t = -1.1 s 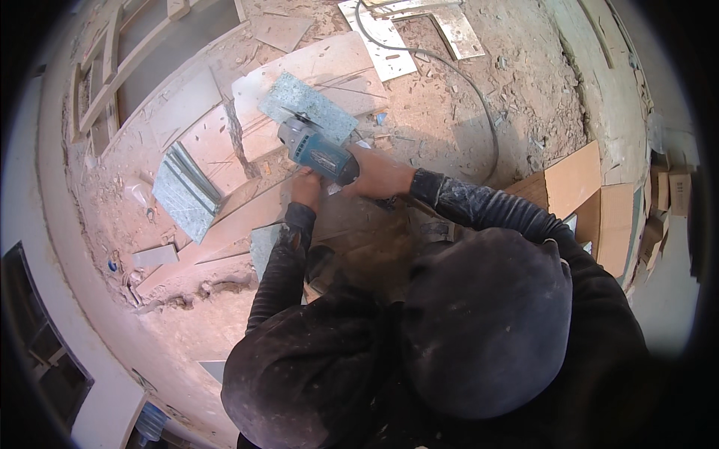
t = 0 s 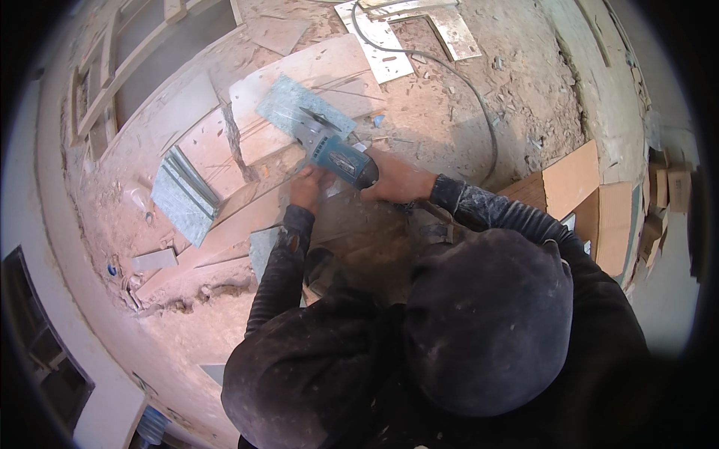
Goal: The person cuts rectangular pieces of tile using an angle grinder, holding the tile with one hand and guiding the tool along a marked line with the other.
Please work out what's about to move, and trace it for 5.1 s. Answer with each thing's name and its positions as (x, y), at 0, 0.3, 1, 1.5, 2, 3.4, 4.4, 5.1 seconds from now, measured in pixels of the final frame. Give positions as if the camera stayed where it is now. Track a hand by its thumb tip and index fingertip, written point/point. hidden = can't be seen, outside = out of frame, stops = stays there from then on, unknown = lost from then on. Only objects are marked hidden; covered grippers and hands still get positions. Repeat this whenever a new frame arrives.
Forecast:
teal angle grinder: (337, 155) (316, 143) (337, 137) (292, 145) (286, 142) (363, 130) (373, 124) (373, 114)
blue-green rectangular tile: (304, 107) (306, 106) (298, 107) (281, 106) (280, 105) (173, 210) stops
blue-green rectangular tile: (263, 251) (263, 251) (263, 251) (263, 251) (263, 251) (263, 251) (256, 264) (229, 225)
left hand: (320, 166)/(326, 164) (320, 167)/(326, 162) (324, 162)/(329, 163) (281, 167)/(285, 165) (284, 163)/(287, 162) (187, 235)/(194, 242) (293, 263)/(255, 255) (215, 220)/(252, 176)
right hand: (363, 195)/(364, 160) (339, 186)/(344, 157) (370, 175)/(365, 142) (330, 177)/(323, 146) (325, 173)/(320, 144) (391, 178)/(375, 138) (394, 166)/(385, 136) (394, 157)/(388, 132)

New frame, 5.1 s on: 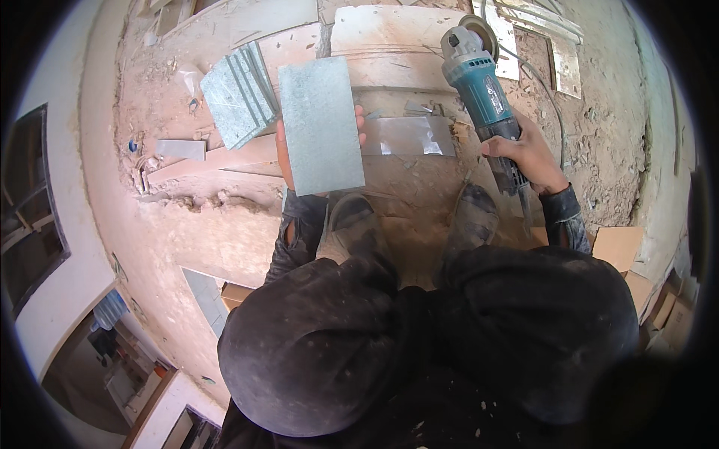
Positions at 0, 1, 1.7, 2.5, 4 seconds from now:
teal angle grinder: (483, 98) (487, 93) (491, 96) (493, 93) (384, 110)
blue-green rectangular tile: (321, 125) (345, 78) (371, 81) (395, 65) (412, 59)
left hand: (274, 124)/(332, 98) (321, 97)/(319, 82) (324, 81)/(328, 77) (369, 70)/(362, 70) (387, 117)/(391, 111)
right hand: (487, 146)/(486, 121) (491, 142)/(489, 117) (493, 141)/(491, 114) (493, 138)/(492, 115) (393, 157)/(405, 123)

